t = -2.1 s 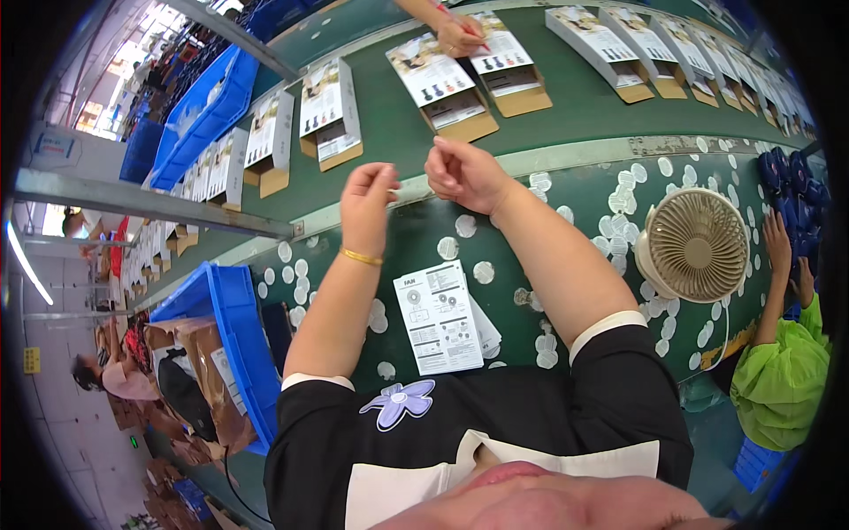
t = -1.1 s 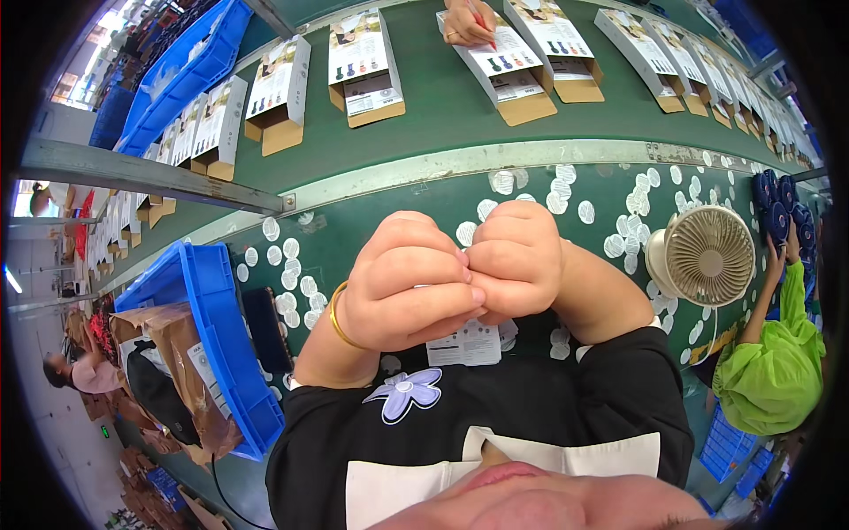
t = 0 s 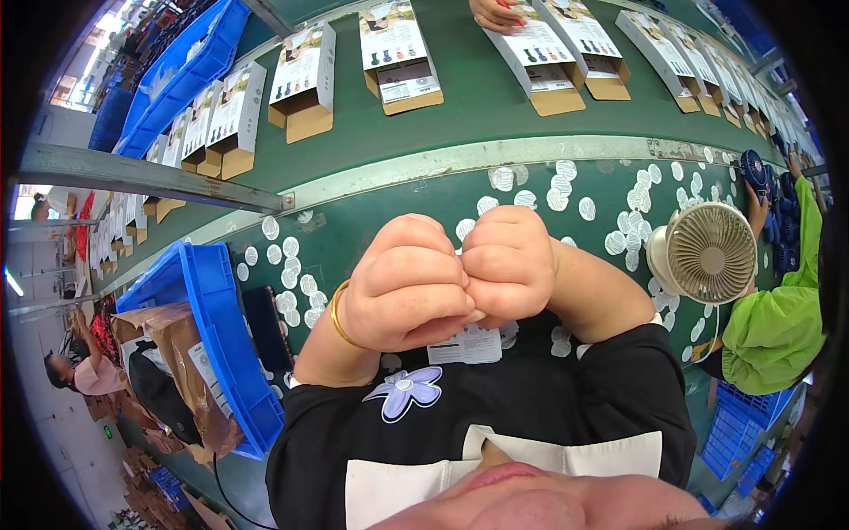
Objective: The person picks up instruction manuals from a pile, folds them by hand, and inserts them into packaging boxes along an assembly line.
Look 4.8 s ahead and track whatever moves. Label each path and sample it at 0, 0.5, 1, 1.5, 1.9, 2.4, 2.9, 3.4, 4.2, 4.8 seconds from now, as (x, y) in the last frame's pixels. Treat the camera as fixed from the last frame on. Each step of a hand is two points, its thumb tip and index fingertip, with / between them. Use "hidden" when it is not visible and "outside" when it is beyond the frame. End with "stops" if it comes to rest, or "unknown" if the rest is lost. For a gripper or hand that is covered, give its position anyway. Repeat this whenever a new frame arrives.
left hand: (480, 311)/(470, 300) (480, 312)/(470, 301) (479, 314)/(466, 299) (480, 318)/(466, 303) (482, 316)/(467, 302) (481, 316)/(466, 301) (395, 312)/(398, 282) (451, 272)/(464, 255) (441, 244)/(449, 245) (390, 143)/(404, 140)
right hand: (457, 294)/(461, 284) (458, 295)/(457, 288) (458, 304)/(456, 295) (459, 312)/(454, 298) (460, 313)/(454, 296) (459, 312)/(455, 296) (458, 277)/(450, 277) (478, 273)/(479, 260) (483, 269)/(487, 250) (447, 270)/(433, 231)

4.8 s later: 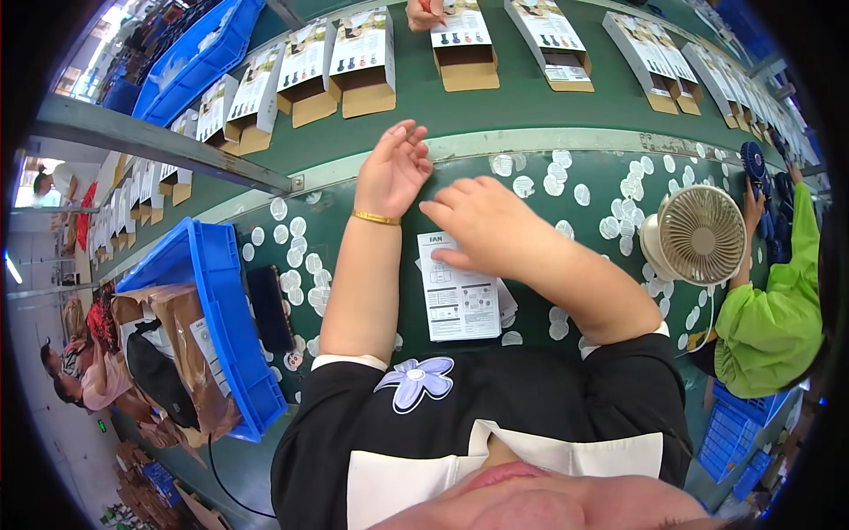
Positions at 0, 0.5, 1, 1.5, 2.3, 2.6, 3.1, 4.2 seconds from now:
white fan instruction manual: (459, 289) (460, 288) (534, 96) (526, 57) (647, 68) stops
left hand: (399, 128)/(412, 126) (419, 136)/(435, 134) (419, 137)/(431, 139) (432, 141)/(435, 144) (466, 195)/(474, 181) (461, 240)/(476, 228) (470, 286)/(479, 273) (390, 217)/(390, 231)
right hand: (450, 248)/(438, 210) (466, 253)/(459, 242) (561, 121)/(557, 118) (531, 66)/(532, 61) (458, 182)/(454, 175) (453, 234)/(459, 219) (461, 301)/(459, 302) (479, 256)/(462, 236)

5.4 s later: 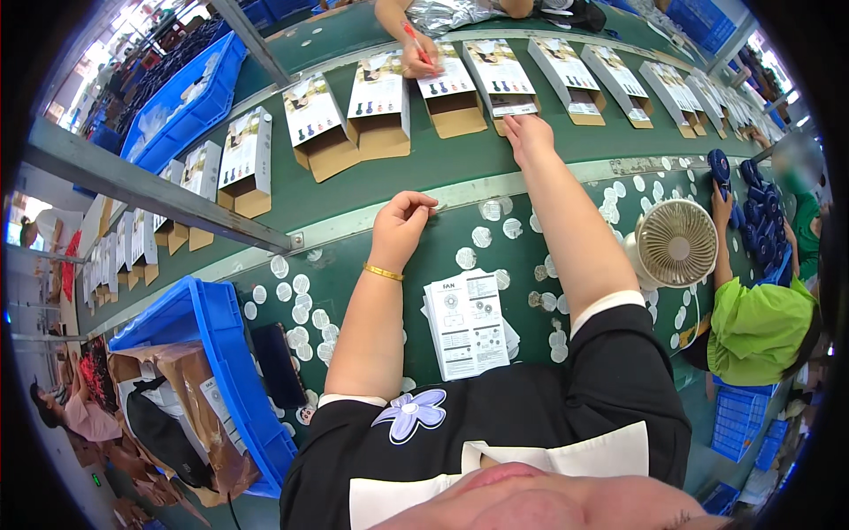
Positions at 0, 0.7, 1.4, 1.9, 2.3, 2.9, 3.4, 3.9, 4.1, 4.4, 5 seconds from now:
white fan instruction manual: (515, 107) (543, 109) (543, 109) (543, 109) (543, 109) (543, 109) (543, 109) (543, 109) (543, 109) hidden hidden
white fan instruction manual: (468, 326) (462, 335) (519, 153) (508, 112) (511, 108) (442, 115) stops
white fan instruction manual: hidden hidden (457, 323) (457, 323) (457, 323) (457, 323) (441, 332) (490, 131) (478, 120) (479, 105) (487, 88)
left hand: (424, 206)/(431, 201) (419, 207)/(424, 203) (415, 207)/(420, 203) (416, 208)/(421, 205) (408, 212)/(414, 207) (399, 210)/(404, 205) (397, 213)/(402, 209) (388, 213)/(393, 210) stops
right hand: (514, 114)/(515, 110) (456, 306)/(445, 279) (535, 163)/(530, 160) (531, 131)/(528, 129) (531, 129)/(532, 122) (425, 275)/(405, 229) (431, 315)/(422, 299) (513, 156)/(509, 155) (501, 138)/(499, 138) (505, 117)/(500, 115) (498, 100)/(493, 96)

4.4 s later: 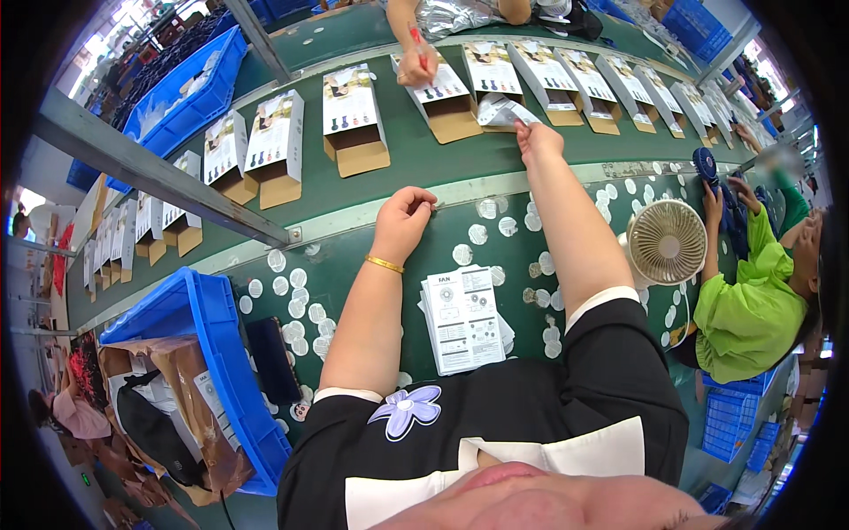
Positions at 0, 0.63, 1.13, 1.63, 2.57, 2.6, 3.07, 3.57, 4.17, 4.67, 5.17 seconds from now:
white fan instruction manual: (466, 319) (466, 319) (466, 319) (454, 324) (509, 108) (510, 108) (506, 94) (511, 97) (521, 90) (495, 93) (495, 93)
white fan instruction manual: hidden hidden hidden hidden (419, 330) (419, 330) (419, 330) (419, 330) (419, 330) (419, 330) (376, 342)
left hand: (427, 204)/(431, 201) (425, 206)/(430, 202) (422, 206)/(427, 202) (419, 207)/(423, 203) (402, 210)/(407, 206) (402, 210)/(406, 206) (399, 214)/(403, 210) (395, 213)/(401, 208) (391, 218)/(394, 213) (378, 218)/(383, 214) (371, 220)/(376, 216)
right hand: (528, 126)/(523, 123) (520, 110)/(515, 106) (464, 237)/(453, 217) (454, 290)/(452, 275) (526, 120)/(525, 121) (524, 117)/(522, 119) (507, 87)/(504, 77) (521, 88)/(515, 97) (526, 89)/(526, 82) (394, 308)/(379, 275) (388, 312)/(381, 285)

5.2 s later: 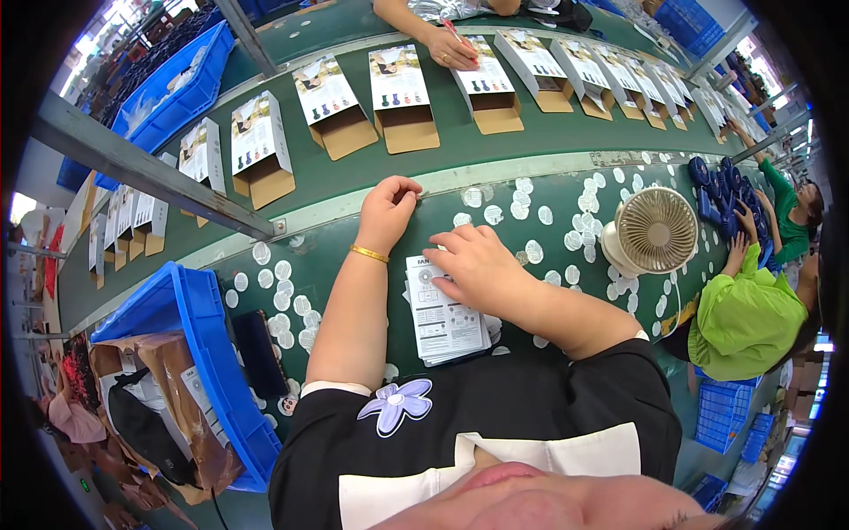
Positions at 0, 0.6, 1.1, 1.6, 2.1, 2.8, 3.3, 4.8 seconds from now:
white fan instruction manual: (446, 306) (494, 147) (514, 108) (470, 108) (470, 108) (470, 108) (470, 108) hidden
white fan instruction manual: hidden (434, 309) (434, 309) (434, 309) (426, 312) (490, 143) (478, 95) (470, 117)
left hand: (412, 194)/(416, 190) (403, 196)/(407, 193) (397, 199)/(401, 195) (394, 198)/(398, 195) (391, 200)/(396, 196) (383, 201)/(389, 197) unknown
right hand: (442, 280)/(434, 254) (529, 169)/(526, 168) (523, 115)/(520, 114) (472, 147)/(471, 128) (418, 280)/(410, 261) (513, 169)/(511, 169) (489, 113)/(488, 112) (402, 269)/(397, 236)

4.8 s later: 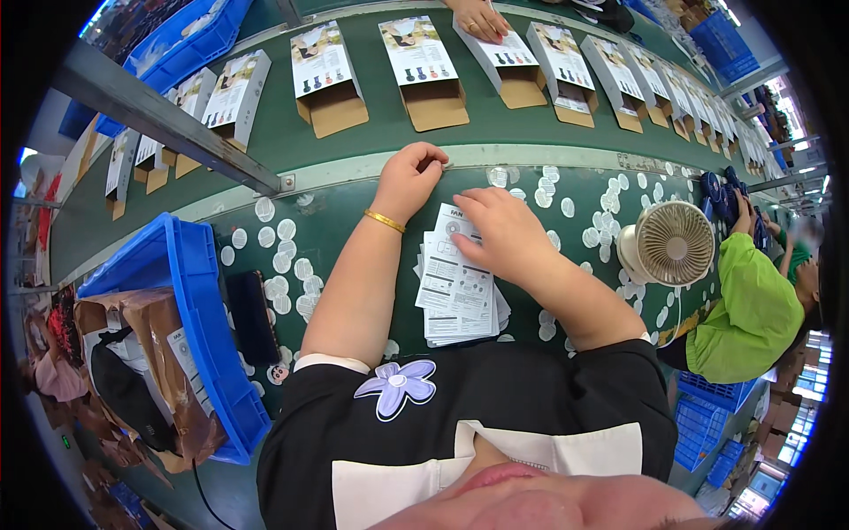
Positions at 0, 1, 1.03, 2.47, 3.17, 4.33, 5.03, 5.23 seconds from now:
white fan instruction manual: (456, 260) (558, 99) (557, 96) (587, 93) (587, 93) hidden hidden hidden
white fan instruction manual: hidden (458, 285) (458, 285) (460, 275) (546, 113) (583, 107) stops
white fan instruction manual: hidden hidden hidden hidden (460, 284) (465, 284) (524, 107) (527, 97)
right hand: (462, 237)/(460, 202) (574, 119)/(573, 118) (571, 113)/(570, 113) (480, 233)/(480, 227) (565, 134)/(561, 127) (470, 246)/(467, 234) (547, 131)/(545, 132) (533, 115)/(530, 114)

